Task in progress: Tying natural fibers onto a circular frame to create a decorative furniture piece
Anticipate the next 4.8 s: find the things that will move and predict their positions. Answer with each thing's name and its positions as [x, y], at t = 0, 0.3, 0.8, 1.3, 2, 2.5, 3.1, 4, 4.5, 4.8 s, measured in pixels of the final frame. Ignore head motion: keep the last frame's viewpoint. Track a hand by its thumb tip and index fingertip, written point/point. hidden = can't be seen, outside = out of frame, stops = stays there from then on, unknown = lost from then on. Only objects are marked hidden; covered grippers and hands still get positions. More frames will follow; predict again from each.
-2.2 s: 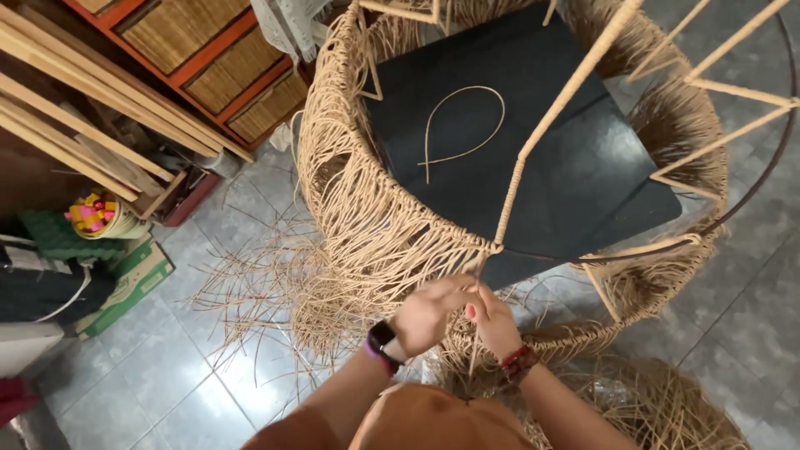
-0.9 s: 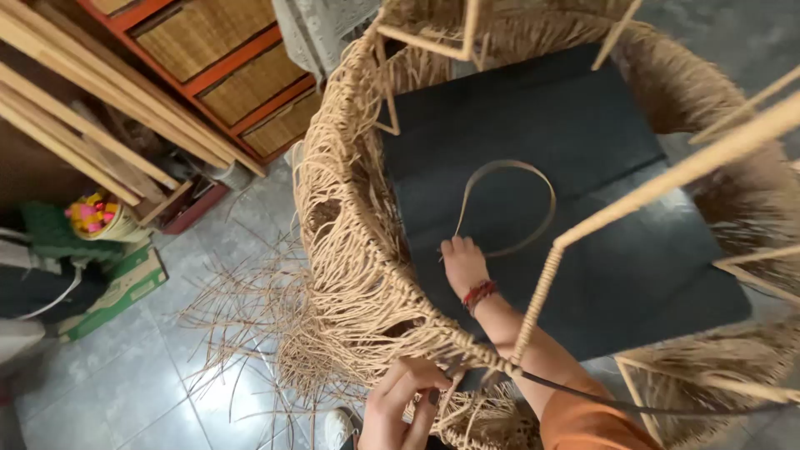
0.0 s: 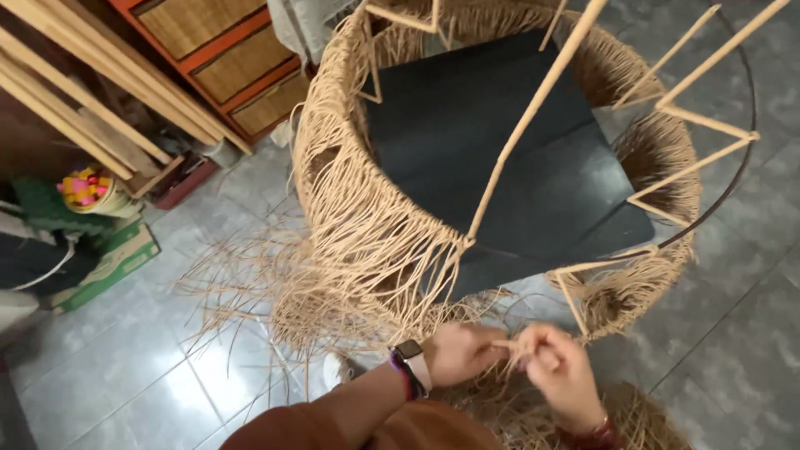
short tan fiber cord: [512, 346] [435, 306] [272, 198] [311, 137] hidden hidden hidden hidden hidden hidden
bundle of long tan fibers: [385, 250] [385, 250] [385, 250] [393, 239] [399, 253] [369, 251] [366, 285] [325, 306] [271, 382] [241, 447]
left hand: [503, 357]/[509, 344] [433, 309]/[441, 321] [310, 211]/[316, 194] [352, 178]/[361, 167] [368, 220]/[381, 215] [338, 267]/[350, 247] [327, 296]/[333, 276] [295, 387]/[319, 408] [219, 372]/[256, 392] [130, 429]/[207, 403]
right hand: [522, 359]/[522, 355] [465, 347]/[455, 316] [431, 296]/[454, 280] [450, 285]/[468, 279] [403, 274]/[418, 264] [326, 272]/[343, 265] [338, 332]/[354, 312] [300, 307]/[311, 302] outside/[250, 426] outside/[213, 441]

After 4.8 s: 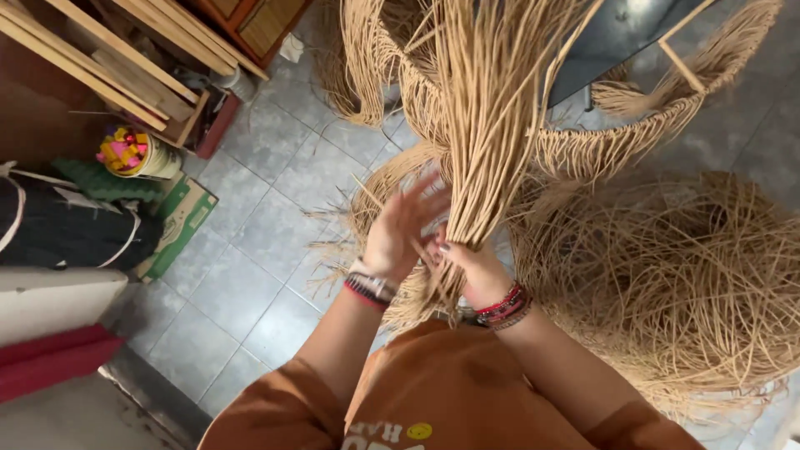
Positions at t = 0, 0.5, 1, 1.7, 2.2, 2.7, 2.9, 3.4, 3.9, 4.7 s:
short tan fiber cord: hidden hidden [410, 318] [385, 349] [364, 375] [403, 426] [420, 448] [466, 449] [423, 414] [429, 448]
bundle of long tan fibers: [475, 206] [449, 240] [456, 270] [410, 304] [416, 364] [429, 372] [417, 376] [383, 381] [411, 365] [418, 416]
left hand: [399, 187]/[436, 173] [433, 318]/[448, 319] [434, 342]/[430, 308] [351, 387]/[373, 356] [394, 398]/[410, 375] [416, 417]/[422, 391] [436, 428]/[432, 407] [373, 435]/[414, 401] [421, 426]/[429, 400] outside/[376, 449]
right hand: [437, 245]/[438, 223] [423, 266]/[427, 254] [425, 327]/[430, 310] [375, 327]/[382, 318] [377, 431]/[402, 372] [414, 411]/[429, 388] [443, 417]/[455, 405] outside [427, 420]/[428, 416] [432, 400]/[434, 392]

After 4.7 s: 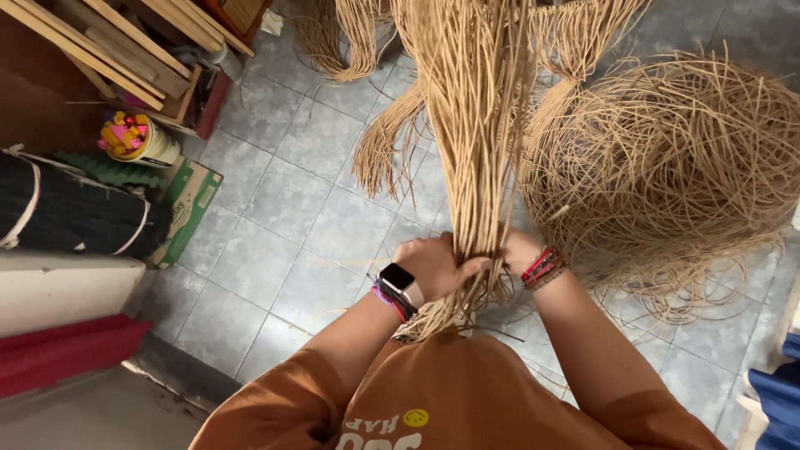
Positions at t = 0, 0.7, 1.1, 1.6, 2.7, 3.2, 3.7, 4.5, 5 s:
short tan fiber cord: [490, 260] [463, 255] [460, 252] [462, 232] [469, 250] [460, 244] [467, 226] [500, 212] [501, 225]
bundle of long tan fibers: [478, 219] [443, 221] [456, 212] [449, 199] [454, 185] [451, 200] [465, 196] [484, 157] [481, 156]
left hand: [488, 260]/[445, 253] [452, 265]/[410, 260] [432, 255]/[436, 272] [468, 226]/[484, 235] [467, 230]/[461, 225] [421, 230]/[437, 252] [366, 189]/[373, 219] [504, 198]/[522, 199] [511, 210]/[503, 217]
right hand: [481, 240]/[481, 239] [495, 242]/[490, 255] [499, 248]/[490, 249] [471, 248]/[470, 264] [482, 254]/[479, 251] [478, 241]/[473, 235] [533, 221]/[527, 217] [515, 225]/[504, 218] [514, 231]/[509, 223]

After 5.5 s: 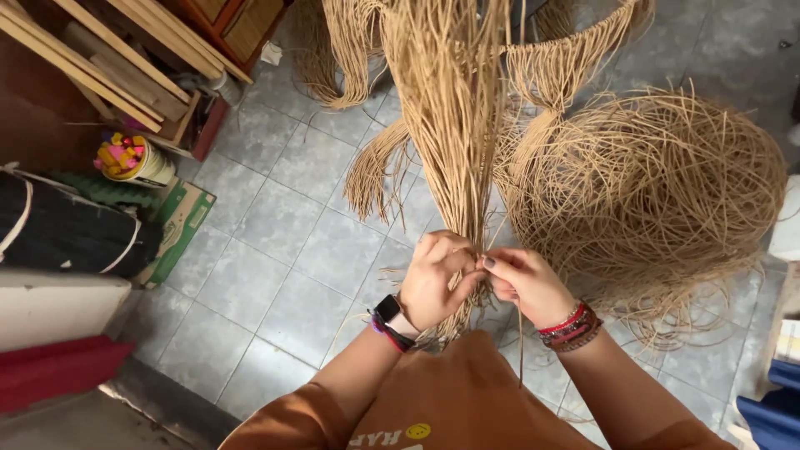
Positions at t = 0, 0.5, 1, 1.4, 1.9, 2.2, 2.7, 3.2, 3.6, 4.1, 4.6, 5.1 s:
short tan fiber cord: [481, 262] [459, 249] [465, 242] [422, 221] [325, 177] [383, 199] [357, 200] [362, 129] [370, 116] [396, 107] [350, 114] [292, 71]
bundle of long tan fibers: [462, 206] [455, 216] [460, 209] [413, 216] [326, 214] [380, 214] [354, 211] [349, 199] [332, 195] [335, 194] [310, 169] [253, 138]
left hand: [483, 273]/[469, 276] [385, 200]/[402, 235] [450, 249]/[440, 209] [432, 244]/[447, 251] [336, 202]/[356, 211] [398, 223]/[405, 227] [376, 217]/[374, 218] [312, 287]/[300, 267] [239, 275]/[234, 255] [186, 293]/[176, 283] [249, 264]/[216, 244] [308, 218]/[269, 201]
right hand: [485, 262]/[480, 260] [487, 250]/[484, 246] [477, 231]/[493, 226] [507, 238]/[492, 225] [515, 291]/[508, 279] [439, 276]/[427, 266] [373, 293]/[367, 254] [333, 166]/[324, 164] [337, 145]/[340, 139] [362, 138]/[373, 135] [305, 135]/[310, 132] [245, 89]/[252, 96]

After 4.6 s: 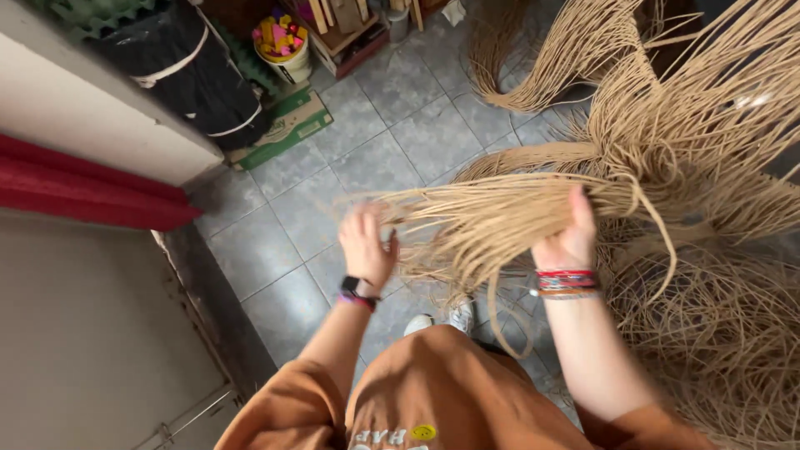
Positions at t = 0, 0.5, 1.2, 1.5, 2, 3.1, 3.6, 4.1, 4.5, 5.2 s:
short tan fiber cord: [638, 191] [641, 134] [542, 137] [532, 118] [551, 118] [514, 99] [538, 71] [524, 86] [542, 116] [554, 70]
bundle of long tan fibers: [544, 210] [533, 162] [466, 171] [461, 145] [473, 135] [456, 152] [471, 152] [464, 148] [491, 148] [479, 144]
left hand: [398, 242]/[386, 210] [483, 236]/[450, 196] [352, 247]/[349, 220] [413, 219]/[417, 201] [383, 153]/[395, 150] [368, 170]/[374, 162] [361, 174]/[358, 172] [407, 170]/[409, 172] [456, 176]/[456, 170] [382, 162]/[387, 178]
right hand: [575, 183]/[563, 173] [580, 124]/[555, 120] [488, 134]/[475, 127] [477, 117]/[472, 114] [513, 97]/[491, 99] [464, 153]/[460, 139] [503, 136]/[495, 123] [474, 154]/[467, 147] [476, 175]/[472, 164] [503, 115]/[492, 115]

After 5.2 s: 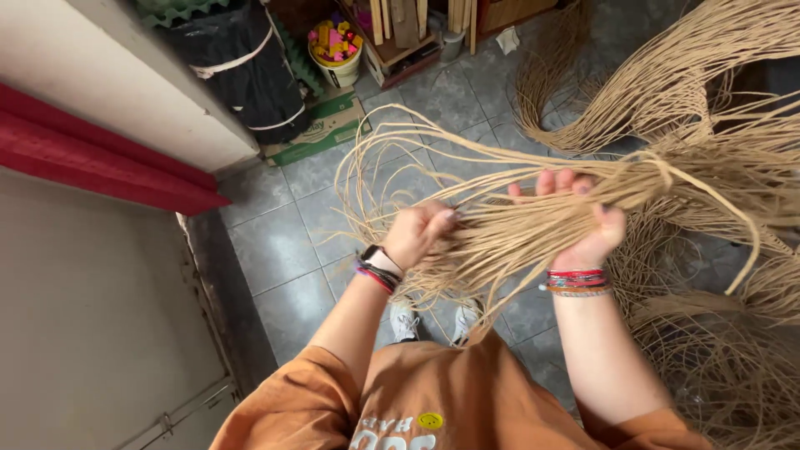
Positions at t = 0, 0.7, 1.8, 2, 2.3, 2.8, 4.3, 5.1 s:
short tan fiber cord: [666, 170] [653, 160] [605, 128] [614, 134] [625, 134] [632, 134] [641, 145] [721, 155]
bundle of long tan fibers: [562, 219] [570, 199] [513, 188] [513, 187] [527, 194] [532, 179] [549, 199] [598, 136]
left hand: [452, 213]/[451, 227] [509, 264]/[484, 195] [398, 233]/[388, 227] [383, 226]/[372, 209] [365, 223]/[351, 205] [386, 235]/[397, 208] [377, 244]/[380, 234] [473, 245]/[476, 242]
right hand: [599, 201]/[585, 196] [601, 179]/[572, 166] [546, 156]/[524, 149] [537, 166]/[529, 151] [541, 187]/[558, 161] [570, 149]/[554, 145] [594, 165]/[578, 167] [679, 105]/[641, 96]

